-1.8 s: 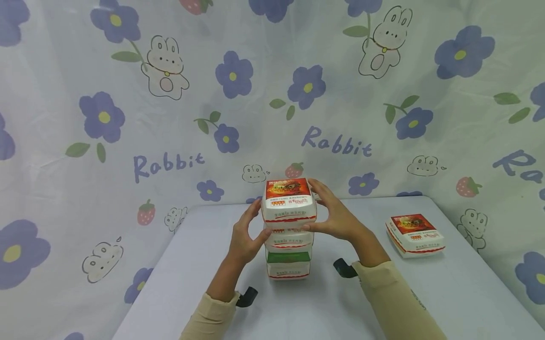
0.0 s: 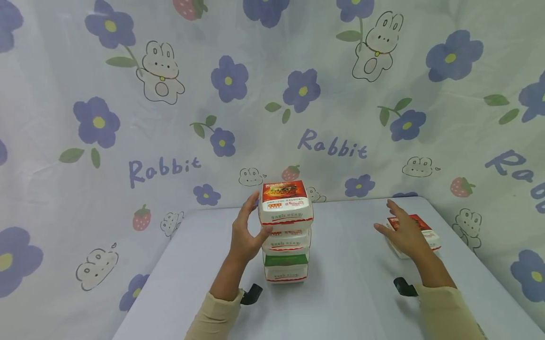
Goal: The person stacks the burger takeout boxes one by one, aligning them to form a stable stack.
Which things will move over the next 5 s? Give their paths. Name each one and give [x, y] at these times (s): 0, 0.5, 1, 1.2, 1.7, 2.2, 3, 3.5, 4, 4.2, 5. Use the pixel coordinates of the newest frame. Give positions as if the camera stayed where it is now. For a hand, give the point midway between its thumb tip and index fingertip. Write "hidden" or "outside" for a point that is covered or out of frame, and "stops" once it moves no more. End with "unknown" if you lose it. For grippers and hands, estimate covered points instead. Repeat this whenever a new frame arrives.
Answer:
red and white burger box: [415, 234] [415, 234] [406, 234] [399, 235] [384, 232] [378, 230] [376, 226] [375, 222] [369, 210] [366, 205] [356, 187]
right hand: [373, 213] [399, 220] [407, 229] [398, 232] [388, 240] [384, 238] [383, 232] [381, 226] [375, 213] [373, 208] [364, 189]

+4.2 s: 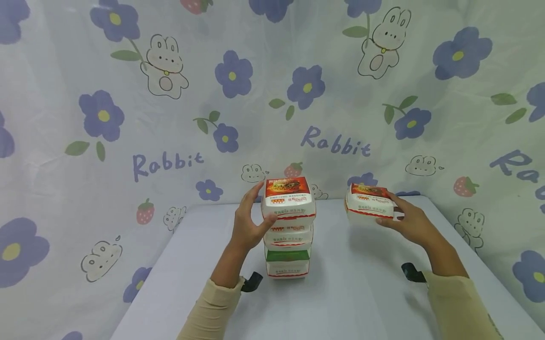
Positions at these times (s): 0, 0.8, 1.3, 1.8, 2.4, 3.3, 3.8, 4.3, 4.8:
red and white burger box: [370, 203] [360, 184] [348, 170] [331, 161] [310, 163] [295, 167] [290, 170] [289, 174] [287, 176]
left hand: [260, 199] [263, 194] [265, 192] [266, 188] [268, 183] [263, 178] [258, 179] [258, 184] [256, 186]
right hand: [375, 206] [367, 187] [354, 173] [336, 163] [316, 165] [302, 170] [299, 172] [297, 176] [297, 177]

